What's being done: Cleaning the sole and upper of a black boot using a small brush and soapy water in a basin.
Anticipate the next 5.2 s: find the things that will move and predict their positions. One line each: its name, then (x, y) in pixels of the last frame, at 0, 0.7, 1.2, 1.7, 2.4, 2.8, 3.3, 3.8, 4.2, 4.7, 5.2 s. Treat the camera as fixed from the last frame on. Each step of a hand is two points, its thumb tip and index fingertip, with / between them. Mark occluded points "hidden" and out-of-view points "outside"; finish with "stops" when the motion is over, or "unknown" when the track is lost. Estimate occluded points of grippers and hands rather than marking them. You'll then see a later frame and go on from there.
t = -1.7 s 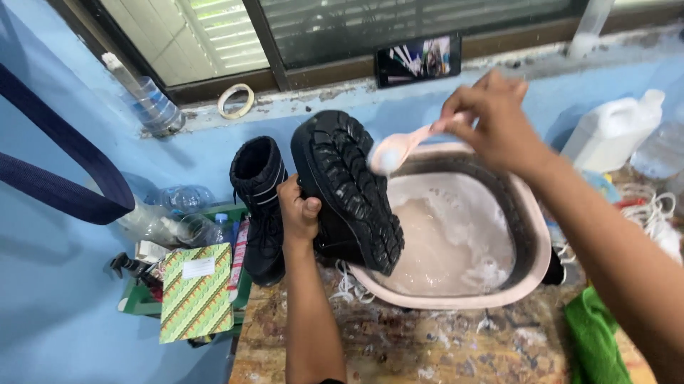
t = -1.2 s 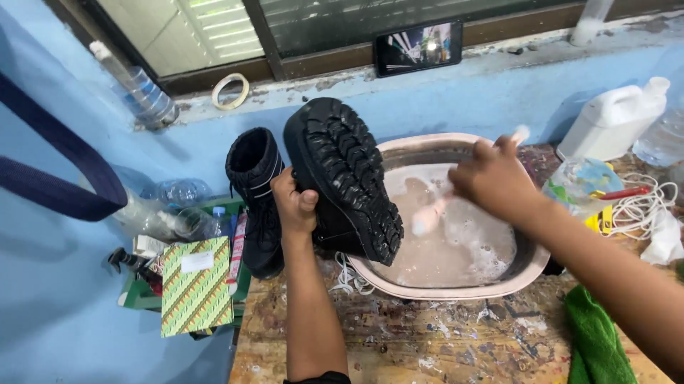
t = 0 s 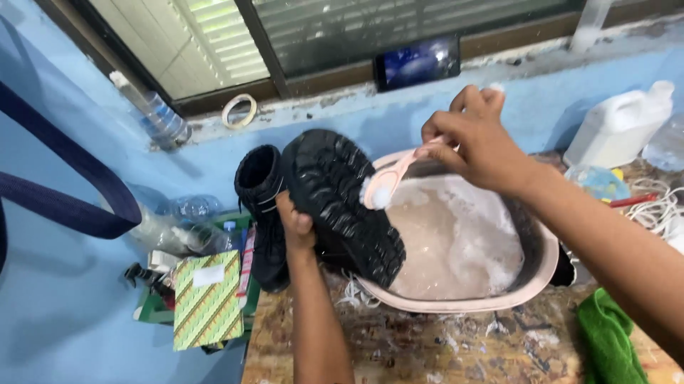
black boot: (340, 206) (342, 197) (345, 200) (341, 200) (347, 206) (345, 206) (345, 206) (346, 206) (349, 201) (352, 195) (351, 193)
small pink brush: (409, 160) (454, 233) (411, 141) (409, 160) (446, 187) (462, 183) (417, 139) (451, 225) (460, 168) (410, 133) (414, 146)
left hand: (307, 215)/(321, 190) (311, 202)/(314, 209) (315, 211)/(308, 212) (311, 211)/(304, 211) (319, 227)/(322, 205) (313, 222)/(319, 206) (312, 218)/(323, 203) (312, 217)/(324, 203) (320, 210)/(316, 210) (332, 203)/(331, 201) (332, 200)/(321, 205)
right hand: (417, 156)/(428, 146) (458, 227)/(460, 216) (423, 140)/(434, 122) (421, 157)/(433, 143) (449, 189)/(461, 177) (469, 182)/(473, 180) (428, 130)/(439, 123) (458, 224)/(459, 217) (474, 168)/(476, 159) (419, 129)/(428, 119) (423, 143)/(437, 130)

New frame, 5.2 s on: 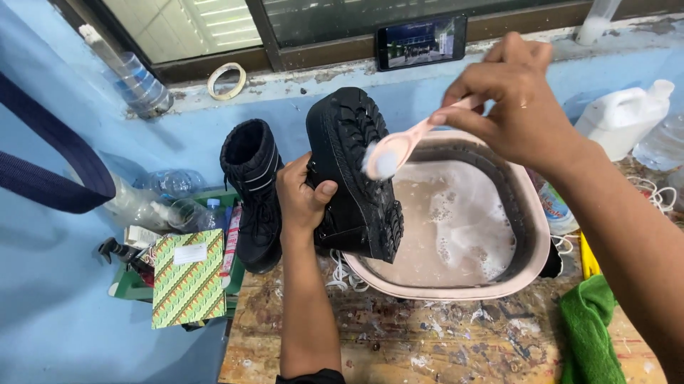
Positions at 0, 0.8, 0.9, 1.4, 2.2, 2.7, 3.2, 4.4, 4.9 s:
black boot: (352, 175) (345, 173) (346, 173) (344, 173) (334, 170) (302, 172) (314, 160) (326, 175) (329, 175)
small pink brush: (422, 128) (465, 179) (453, 155) (400, 154) (437, 188) (437, 215) (406, 176) (435, 173) (439, 187)
left hand: (332, 181)/(318, 186) (320, 178)/(308, 186) (321, 179)/(309, 187) (320, 176)/(306, 185) (314, 177)/(314, 176) (287, 179)/(292, 184) (299, 175)/(290, 182) (294, 201)/(299, 170) (299, 195)/(301, 181)
right hand: (432, 125)/(448, 112) (472, 185)/(475, 178) (461, 158)/(467, 149) (407, 153)/(418, 143) (442, 177)/(453, 175) (439, 213)/(447, 203) (408, 175)/(420, 165) (437, 171)/(449, 167) (437, 183)/(449, 178)

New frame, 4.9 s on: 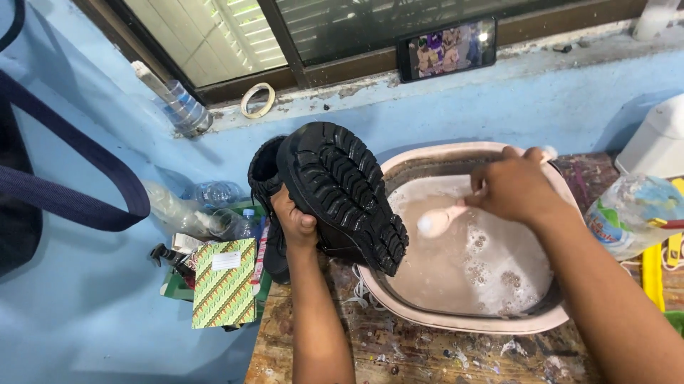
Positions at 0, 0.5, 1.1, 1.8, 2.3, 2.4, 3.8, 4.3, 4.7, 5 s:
black boot: (340, 197) (353, 205) (361, 205) (357, 202) (356, 201) (358, 202) (346, 204) (337, 206) (337, 218) (351, 211)
small pink brush: (464, 206) (412, 109) (426, 97) (470, 230) (473, 156) (459, 135) (473, 229) (497, 217) (491, 225) (488, 230)
left hand: (306, 219)/(315, 202) (322, 224)/(325, 203) (332, 223)/(341, 190) (326, 221)/(338, 190) (325, 221)/(333, 198) (327, 221)/(334, 198) (320, 237)/(335, 172) (328, 233)/(335, 183) (328, 240)/(348, 183) (344, 236)/(352, 187)
right hand: (462, 202)/(476, 196) (421, 105)/(449, 91) (432, 95)/(468, 78) (474, 225)/(487, 217) (488, 153)/(500, 140) (473, 137)/(494, 116) (479, 225)/(500, 216) (501, 208)/(517, 201) unknown

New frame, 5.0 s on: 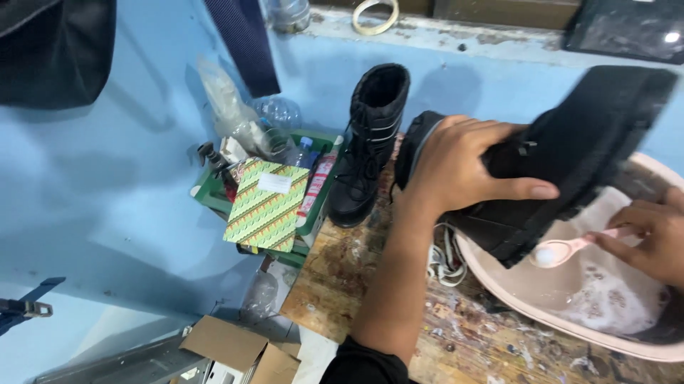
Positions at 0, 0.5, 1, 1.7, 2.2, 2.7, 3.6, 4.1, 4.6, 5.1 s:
black boot: (545, 165) (542, 164) (525, 164) (521, 157) (516, 152) (510, 150) (494, 144) (537, 144) (541, 140) (557, 181)
small pink brush: (585, 241) (589, 235) (595, 239) (627, 154) (591, 198) (630, 216) (579, 219) (610, 207) (630, 189) (635, 189)
left hand: (548, 191)/(538, 138) (537, 193)/(517, 141) (501, 182)/(497, 143) (504, 168)/(483, 147) (502, 161)/(489, 139) (497, 160)/(489, 133) (482, 151)/(458, 143) (543, 160)/(503, 134) (547, 147)/(489, 145) (619, 151)/(539, 154)
right hand: (593, 233)/(614, 234) (600, 237)/(624, 232) (605, 235)/(625, 231) (657, 162)/(681, 152) (600, 197)/(619, 195) (633, 214)/(648, 210) (593, 214)/(614, 211) (610, 204)/(634, 207) (637, 186)/(656, 198) (648, 188)/(663, 199)

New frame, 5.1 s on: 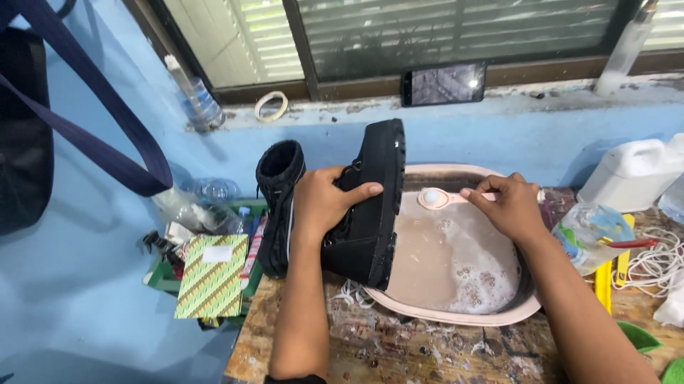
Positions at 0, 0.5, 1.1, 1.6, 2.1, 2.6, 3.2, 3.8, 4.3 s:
left hand: (385, 183)/(357, 192) (343, 184)/(334, 202) (340, 186)/(346, 196) (354, 193)/(350, 189) (361, 193)/(355, 191) (362, 195)/(355, 194) (363, 195)/(355, 194) (364, 197)/(358, 196) (368, 193)/(359, 194)
right hand: (465, 194)/(478, 200) (457, 208)/(469, 208) (463, 194)/(476, 196) (462, 183)/(480, 188) (457, 184)/(475, 191) (458, 184)/(477, 191) (458, 185)/(478, 193) (460, 181)/(477, 194) (463, 177)/(482, 198)

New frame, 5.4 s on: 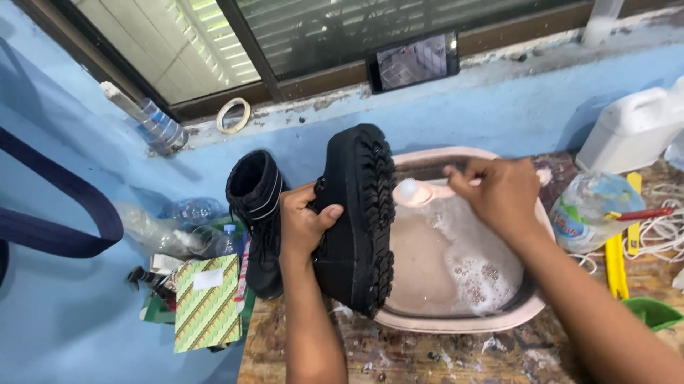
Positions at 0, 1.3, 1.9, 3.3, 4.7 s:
black boot: (356, 219) (351, 219) (333, 212) (323, 203) (321, 211)
small pink brush: (442, 190) (431, 185) (441, 216) (437, 245) (431, 152)
left hand: (339, 202)/(332, 204) (331, 198)/(318, 211) (303, 199)/(305, 205) (298, 212)/(298, 209) (291, 217)/(288, 215)
right hand: (445, 174)/(465, 189) (436, 181)/(451, 187) (440, 211)/(454, 206) (442, 233)/(448, 226) (436, 156)/(450, 146)

